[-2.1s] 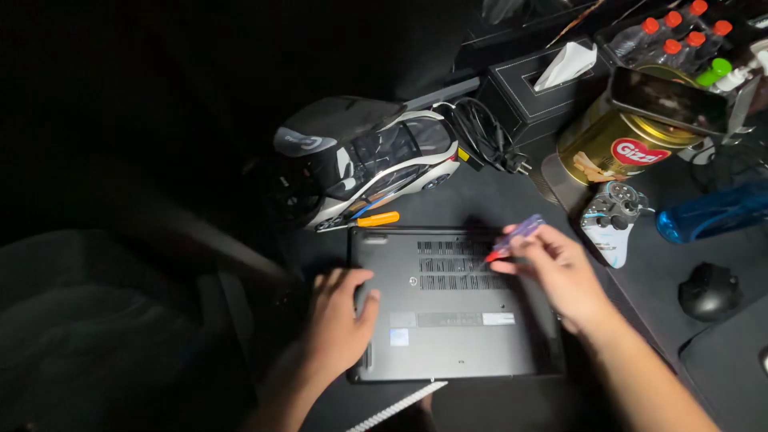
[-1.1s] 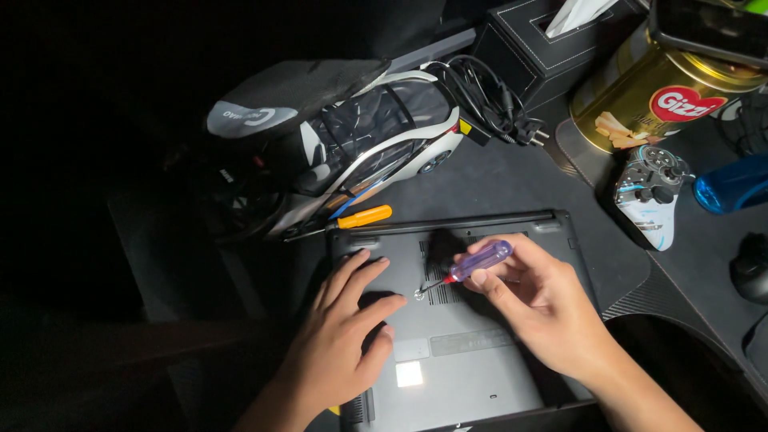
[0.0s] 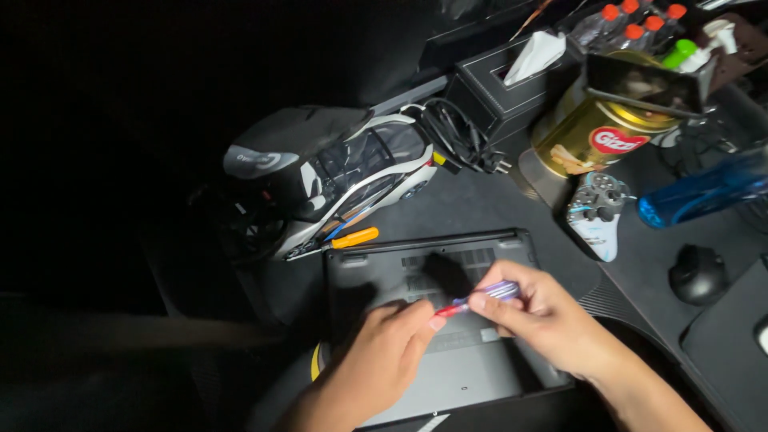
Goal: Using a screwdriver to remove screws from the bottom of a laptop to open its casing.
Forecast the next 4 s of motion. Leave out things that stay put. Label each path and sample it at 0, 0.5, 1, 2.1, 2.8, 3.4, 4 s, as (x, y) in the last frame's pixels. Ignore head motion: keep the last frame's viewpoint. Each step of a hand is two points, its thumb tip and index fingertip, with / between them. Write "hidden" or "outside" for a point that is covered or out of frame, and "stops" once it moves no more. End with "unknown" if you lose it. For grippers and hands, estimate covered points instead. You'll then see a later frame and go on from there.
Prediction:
purple-handled screwdriver: (482, 298) (533, 278) (469, 314) (533, 335) (546, 336) (540, 315) (508, 362)
left hand: (436, 323)/(419, 334) (441, 314)/(443, 307) (438, 309)/(444, 299) (421, 384)/(437, 362) (418, 383)/(419, 355) (423, 386)/(424, 358) (451, 392)/(446, 356)
right hand: (476, 303)/(479, 308) (531, 286)/(508, 289) (462, 331)/(452, 335) (551, 344)/(514, 332) (561, 342)/(523, 336) (560, 312)/(534, 275) (502, 361)/(482, 340)

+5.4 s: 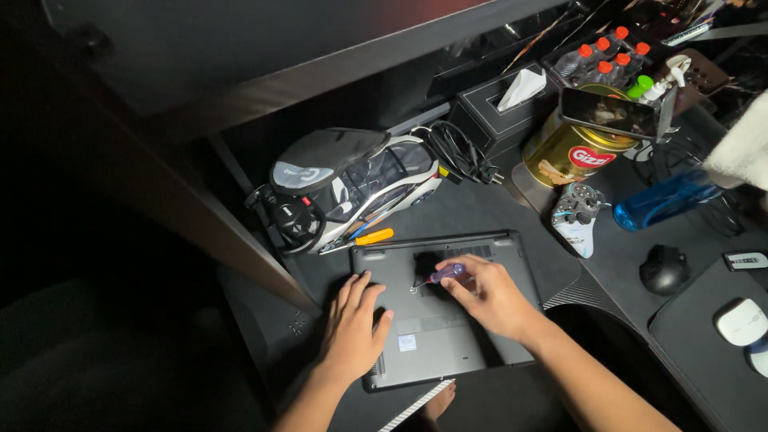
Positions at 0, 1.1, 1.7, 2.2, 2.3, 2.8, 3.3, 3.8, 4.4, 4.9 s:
purple-handled screwdriver: (445, 274) (430, 286) (437, 279) (432, 287) stops
left hand: (389, 314)/(380, 286) (385, 312)/(376, 285) (384, 311)/(375, 284) (385, 311)/(374, 284) (385, 312)/(374, 284) (385, 312)/(374, 285) (386, 310)/(375, 284) (387, 305)/(378, 282) (399, 303)/(391, 281) (400, 301)/(393, 281)
right hand: (445, 283)/(441, 269) (437, 296)/(419, 283) (445, 288)/(428, 276) (448, 295)/(424, 286) (450, 295)/(425, 289) (427, 286)/(424, 279) (425, 281)/(433, 257) (419, 280)/(436, 267) (425, 289)/(421, 268) (419, 280)/(431, 265)

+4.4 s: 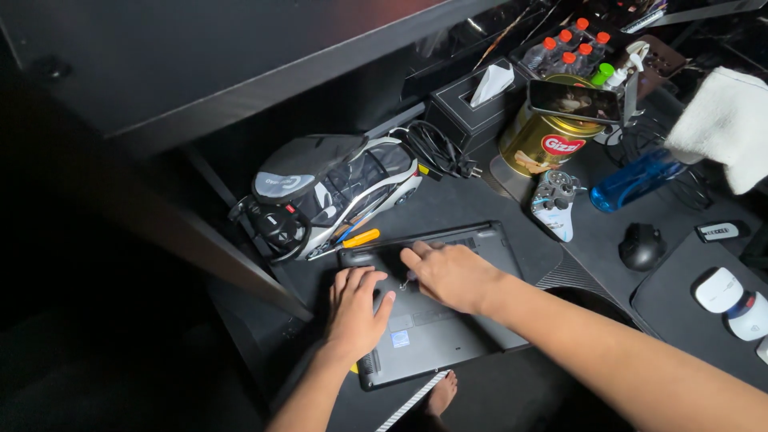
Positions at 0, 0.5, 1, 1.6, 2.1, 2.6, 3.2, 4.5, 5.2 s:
purple-handled screwdriver: (412, 277) (415, 277) (459, 243) (449, 177) (449, 177) (449, 177) (449, 177) hidden hidden
orange-handled screwdriver: (359, 239) (359, 239) (373, 240) (426, 190) (452, 211) (476, 213) (332, 115) (542, 123) outside
left hand: (392, 296)/(383, 275) (393, 295)/(385, 275) (379, 265)/(371, 251) (420, 208)/(427, 194) (453, 212)/(453, 208) (479, 213)/(475, 213) (322, 83)/(338, 105) (525, 103)/(530, 101) outside
right hand: (416, 281)/(411, 261) (410, 273)/(422, 258) (468, 233)/(473, 241) (438, 231)/(432, 210) (471, 240)/(471, 246) (490, 249)/(485, 267) (476, 316)/(480, 298) (609, 216)/(566, 205) outside/(749, 60)

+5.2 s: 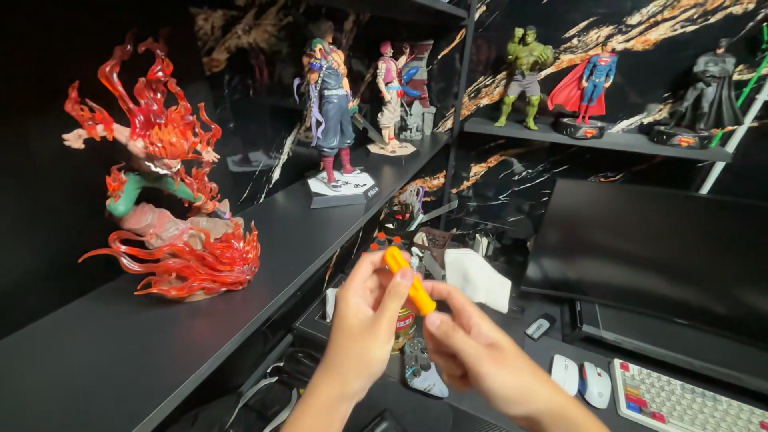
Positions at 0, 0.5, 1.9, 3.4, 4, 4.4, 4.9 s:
purple-handled screwdriver: hidden hidden hidden (487, 181) (437, 168) hidden hidden
orange-handled screwdriver: (410, 282) (396, 283) (336, 412) (477, 174) (433, 165) (427, 179) hidden
left hand: (407, 273)/(409, 261) (392, 278)/(390, 270) (290, 411)/(317, 413) (477, 184)/(478, 178) (426, 183)/(424, 181) (417, 186)/(415, 185) (394, 244)/(391, 245)
right hand: (433, 315)/(410, 295) (428, 315)/(426, 343) (352, 399)/(364, 431) (485, 176)/(474, 185) (435, 162)/(437, 163) (425, 177)/(432, 176) (413, 192)/(411, 196)

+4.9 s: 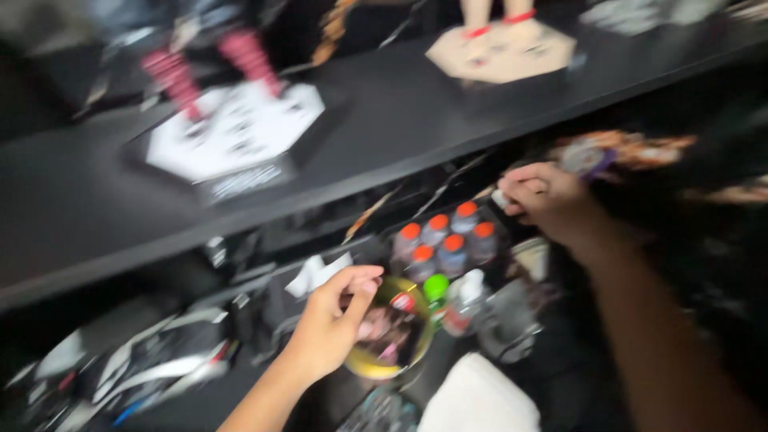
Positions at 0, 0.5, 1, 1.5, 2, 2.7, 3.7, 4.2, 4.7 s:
left hand: (371, 287)/(381, 277) outside/(186, 431) outside outside outside outside outside outside outside
right hand: (507, 186)/(507, 188) outside outside outside outside outside outside outside outside

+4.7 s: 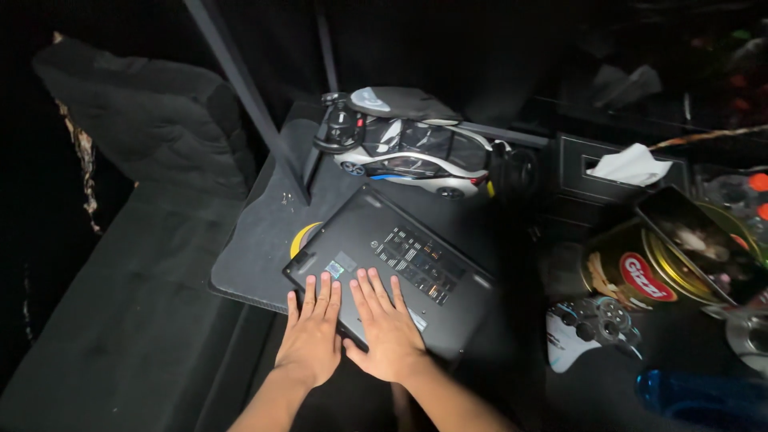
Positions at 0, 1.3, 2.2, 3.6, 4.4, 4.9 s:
dark gray laptop: (391, 278) (391, 278) (391, 278) (390, 277) (418, 275) (425, 278)
left hand: (335, 337)/(334, 281) (417, 303)/(398, 256) (323, 316)/(298, 286) (352, 311)/(332, 262) (364, 343)/(354, 282) (367, 308)/(350, 272)
right hand: (346, 342)/(358, 280) (432, 293)/(473, 249) (344, 363)/(354, 299) (397, 381)/(412, 307) (485, 357)/(443, 295) (425, 313)/(417, 265)

